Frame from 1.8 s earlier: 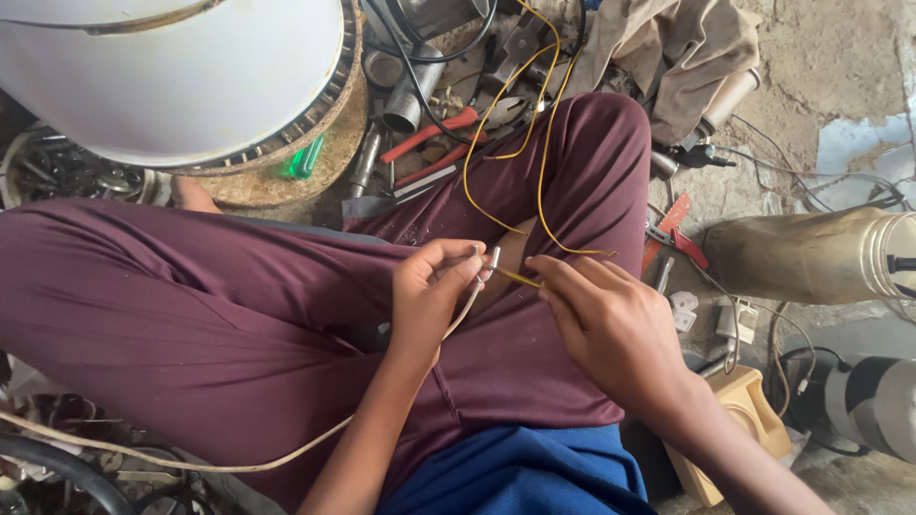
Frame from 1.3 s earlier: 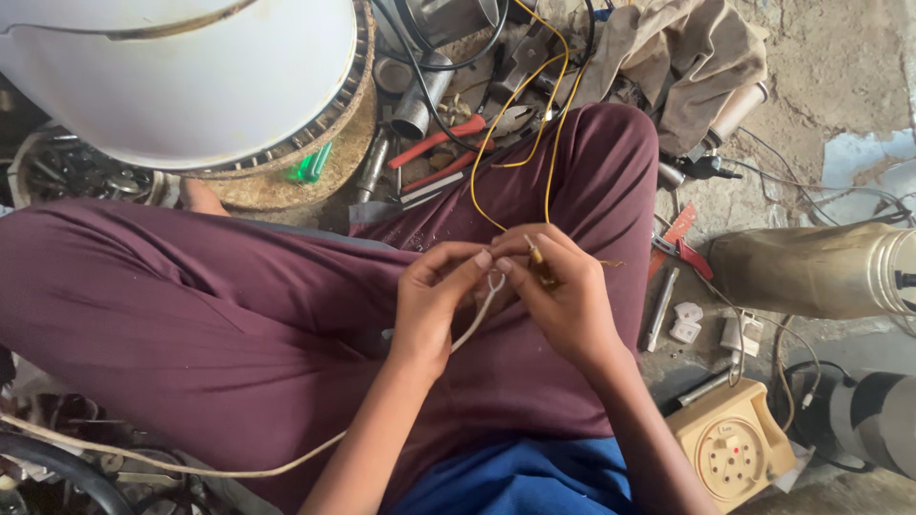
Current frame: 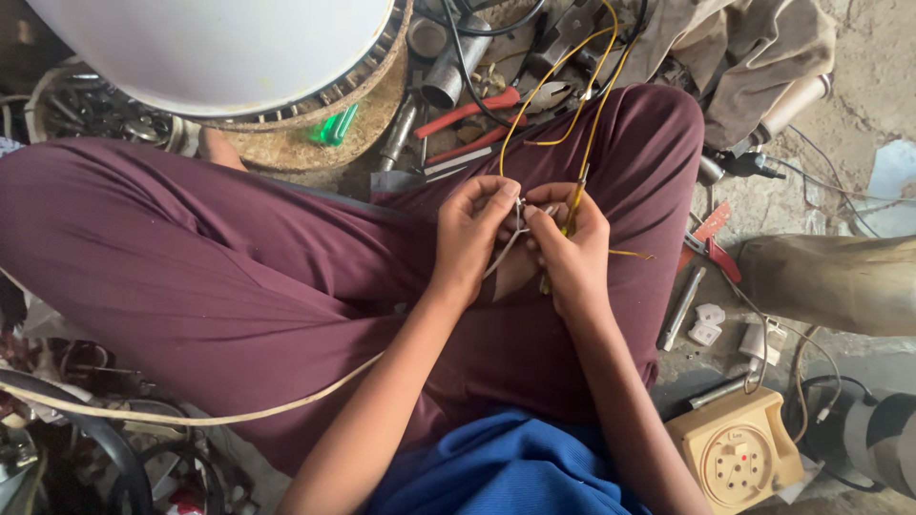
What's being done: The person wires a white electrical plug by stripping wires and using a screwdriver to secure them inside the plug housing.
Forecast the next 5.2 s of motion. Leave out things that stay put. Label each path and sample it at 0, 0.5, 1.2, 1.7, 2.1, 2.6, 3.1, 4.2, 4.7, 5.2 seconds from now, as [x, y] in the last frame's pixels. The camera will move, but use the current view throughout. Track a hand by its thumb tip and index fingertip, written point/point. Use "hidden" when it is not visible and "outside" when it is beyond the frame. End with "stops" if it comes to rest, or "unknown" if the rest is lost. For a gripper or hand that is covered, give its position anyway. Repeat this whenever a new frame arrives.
yellow screwdriver: [572, 213] [561, 223] [555, 227] [554, 225] [562, 230] [560, 223] [542, 238] hidden [691, 296] [713, 306]
white cable: [293, 406] [287, 407] [282, 408] [280, 404] [284, 405] [285, 404] [289, 386] [101, 360] hidden hidden
metal plug pin: [517, 205] [508, 197] [528, 206] hidden hidden hidden hidden [487, 236] hidden hidden
metal plug pin: [537, 215] [534, 203] hidden hidden [512, 222] [515, 220] [464, 171] hidden hidden hidden
yellow wire: [588, 154] [588, 154] [588, 154] [588, 154] [588, 154] [588, 154] [588, 154] [588, 154] [588, 154] [629, 187]
left hand: [510, 190]/[516, 190] [493, 173]/[499, 171] [529, 212]/[526, 208] [526, 204]/[529, 210] [514, 198]/[523, 207] [518, 200]/[522, 205] [452, 164]/[459, 163] [473, 230]/[488, 229] [644, 265]/[638, 270] [639, 259]/[625, 262]
right hand: [531, 208]/[533, 201] [514, 221]/[518, 224] [516, 234]/[523, 225] [523, 220]/[522, 225] [528, 229]/[538, 218] [526, 216]/[530, 213] [503, 244]/[511, 248] [425, 290]/[422, 267] [624, 289]/[646, 274] [673, 286]/[676, 272]

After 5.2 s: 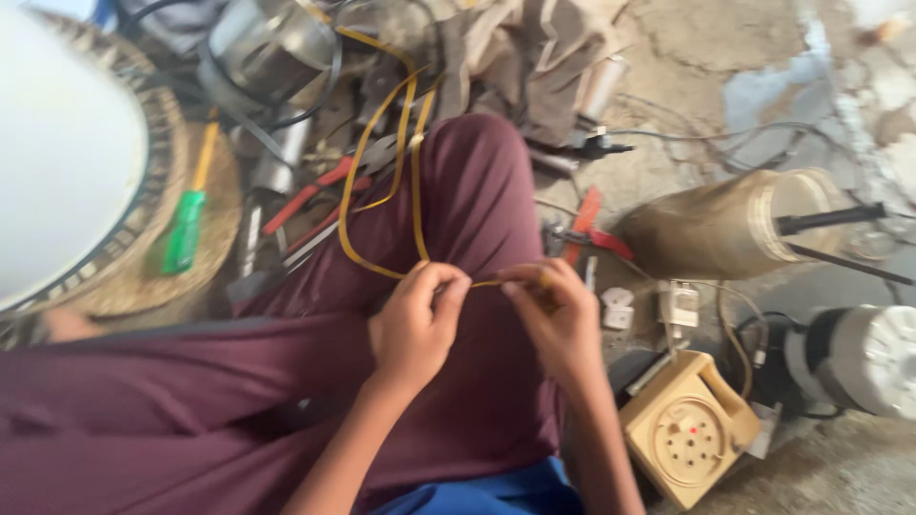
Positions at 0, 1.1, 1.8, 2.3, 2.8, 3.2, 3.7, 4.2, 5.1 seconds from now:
yellow screwdriver: [545, 293] [513, 277] [469, 284] [456, 280] [455, 281] [453, 282] [458, 283] [476, 304] [564, 280]
metal plug pin: hidden [438, 277] [407, 288] [406, 287] [406, 290] [407, 292] [408, 290] [422, 301] [517, 272]
yellow wire: [418, 222] [404, 223] [389, 232] [393, 233] [386, 230] [389, 228] [389, 227] [388, 235] [407, 217]
left hand: [462, 279]/[456, 283] [433, 261]/[444, 263] [394, 273]/[395, 287] [393, 273]/[397, 283] [395, 277]/[396, 285] [396, 279]/[400, 288] [397, 277]/[395, 291] [415, 288]/[406, 306] [468, 279]/[461, 282]
right hand: [507, 288]/[504, 275] [477, 268]/[481, 263] [421, 284]/[423, 291] [417, 284]/[418, 293] [412, 290]/[413, 283] [413, 296]/[412, 290] [416, 297]/[415, 289] [429, 305]/[415, 286] [525, 279]/[524, 268]

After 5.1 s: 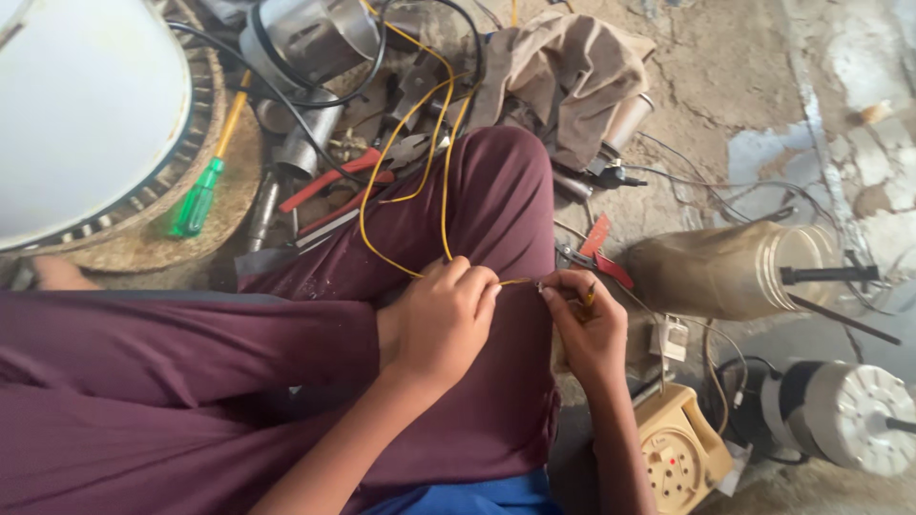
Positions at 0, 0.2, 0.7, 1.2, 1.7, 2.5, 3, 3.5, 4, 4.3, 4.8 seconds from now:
yellow screwdriver: [587, 300] [586, 290] [580, 283] [554, 287] [590, 281] [585, 250] [571, 254] [581, 211] [551, 229] [551, 226] [534, 234]
metal plug pin: [541, 286] [537, 281] [534, 277] [509, 278] [530, 269] [524, 242] [503, 246] [511, 200] stops
metal plug pin: hidden hidden hidden hidden hidden [478, 352] [514, 401] stops
yellow wire: [444, 217] [445, 216] [445, 215] [442, 214] [449, 197] [443, 191] [436, 172] [458, 145] [448, 148] [439, 150] [438, 156]
left hand: [499, 286]/[492, 288] [498, 286]/[491, 286] [497, 284]/[490, 282] [491, 279]/[484, 277] [508, 279]/[497, 270] [475, 358]/[481, 339] [475, 260]/[493, 209] [503, 227]/[521, 197] [514, 219]/[513, 202] [504, 209]/[502, 196] [509, 216]/[500, 202]
right hand: [548, 294]/[549, 283] [545, 288]/[548, 277] [542, 280]/[539, 271] [523, 277]/[520, 268] [539, 268]/[538, 260] [534, 245]/[529, 234] [523, 256]/[519, 241] [536, 198]/[528, 182] [520, 210]/[526, 201] [516, 212]/[526, 199] [512, 213]/[513, 197]

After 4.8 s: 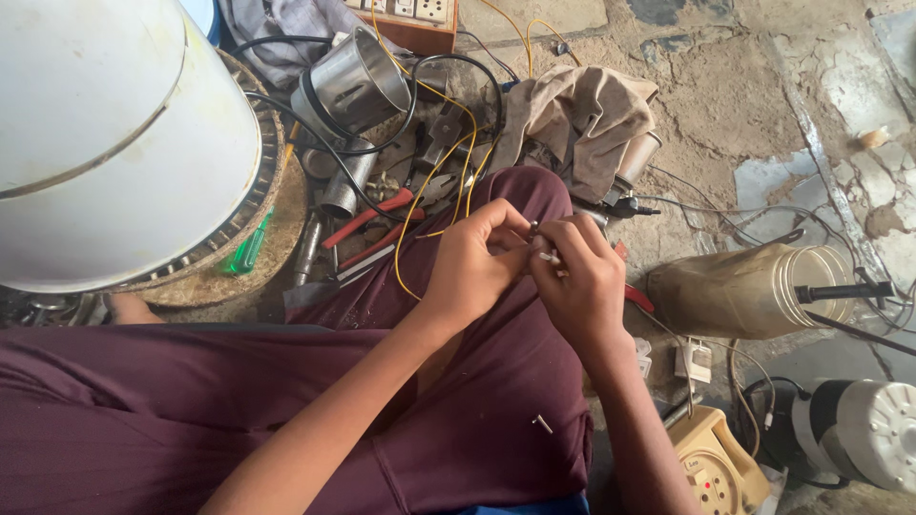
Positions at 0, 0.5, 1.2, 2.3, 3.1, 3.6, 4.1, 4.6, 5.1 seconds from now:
yellow screwdriver: [560, 266] [572, 269] [544, 260] [598, 290] [582, 303] [573, 318] [573, 320] [571, 313] [562, 309]
metal plug pin: [534, 230] [531, 235] [527, 233] [523, 292] [521, 284] [520, 256] stops
yellow wire: [469, 197] [471, 198] [474, 205] [489, 227] [504, 218] [529, 204] [539, 203] [520, 206] [506, 209]
left hand: [535, 249]/[527, 237] [537, 250]/[524, 239] [533, 258]/[525, 244] [523, 278]/[542, 266] [502, 269]/[521, 259] [507, 271]/[516, 250] [505, 259]/[517, 241] [507, 263]/[520, 248] [504, 265]/[515, 252]
right hand: [539, 247]/[539, 233] [545, 248]/[548, 237] [535, 246]/[542, 239] [587, 304]/[584, 271] [578, 324]/[578, 288] [569, 336]/[567, 290] [571, 337]/[567, 299] [573, 322]/[565, 292] [562, 324]/[553, 293]

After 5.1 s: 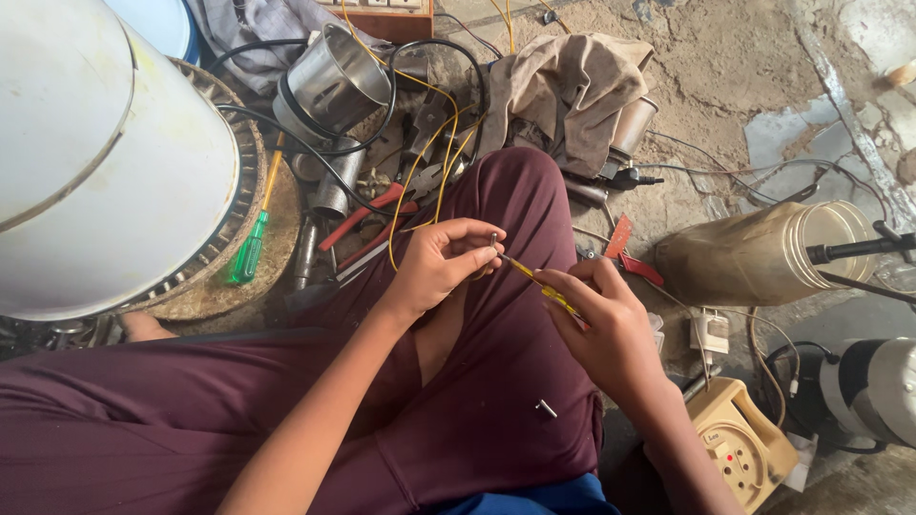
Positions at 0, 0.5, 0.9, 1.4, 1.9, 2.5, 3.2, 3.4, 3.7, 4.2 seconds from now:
yellow screwdriver: [550, 290] [544, 272] [545, 264] [523, 263] [542, 255] [517, 263] [509, 286] [552, 295] [544, 389] [522, 262]
metal plug pin: [495, 243] [489, 244] [487, 243] [476, 247] [482, 237] [479, 241] [480, 231] [489, 241] stops
left hand: [491, 251]/[501, 236] [489, 254]/[498, 238] [484, 250]/[493, 236] [478, 248]/[487, 236] [480, 243]/[488, 232] [478, 241]/[486, 232] [479, 235]/[490, 218] [462, 224]/[469, 192] [427, 267]/[432, 256] [436, 268]/[443, 264]
right hand: [552, 305]/[538, 275] [543, 283]/[555, 269] [546, 276]/[549, 259] [544, 279]/[535, 260] [548, 262]/[554, 251] [519, 268]/[541, 279] [518, 269]/[498, 295] [533, 315]/[535, 313] [537, 405]/[548, 380] [510, 279]/[504, 263]

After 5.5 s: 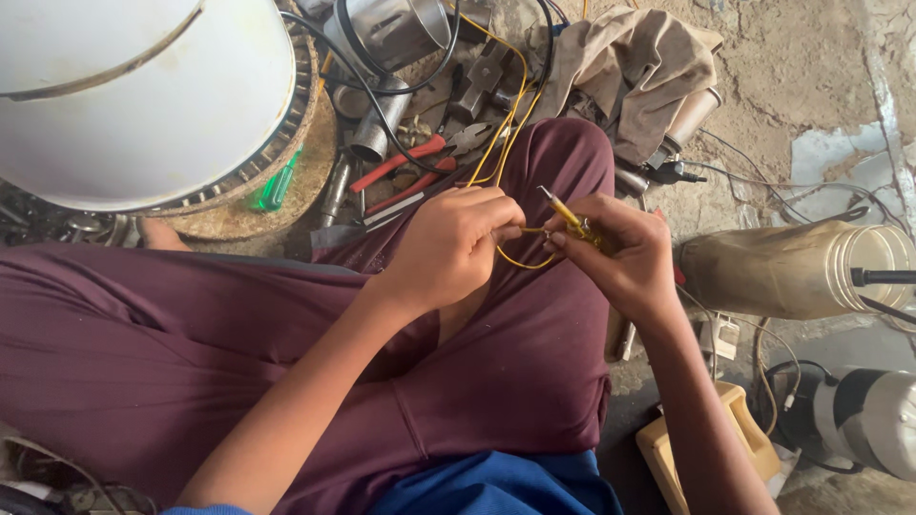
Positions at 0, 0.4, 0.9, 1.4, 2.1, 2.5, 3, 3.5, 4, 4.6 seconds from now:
yellow screwdriver: [578, 226] [593, 208] [604, 216] [609, 211] [587, 210] [614, 207] [601, 193] [578, 196] [574, 185] [556, 198]
metal plug pin: [550, 236] [566, 211] [578, 203] [574, 195] [571, 199] [567, 200] [554, 210] [539, 206] [541, 197] [538, 191]
yellow wire: [478, 169] [478, 167] [488, 162] [487, 162] [483, 169] [482, 165] [487, 165] [504, 146] [508, 139] [511, 135]
left hand: [498, 229]/[511, 227] [515, 223]/[517, 224] [528, 224]/[536, 215] [534, 221]/[535, 214] [530, 219]/[532, 214] [528, 220]/[525, 216] [529, 225]/[525, 218] [525, 224]/[539, 185] [526, 224]/[555, 176] [527, 213]/[550, 166]
right hand: [560, 240]/[557, 222] [570, 220]/[575, 203] [575, 215]/[576, 216] [573, 215]/[580, 211] [568, 211]/[567, 211] [582, 208]/[587, 191] [565, 211]/[573, 194] [551, 202]/[561, 186] [549, 199]/[562, 183] [543, 208]/[549, 201]

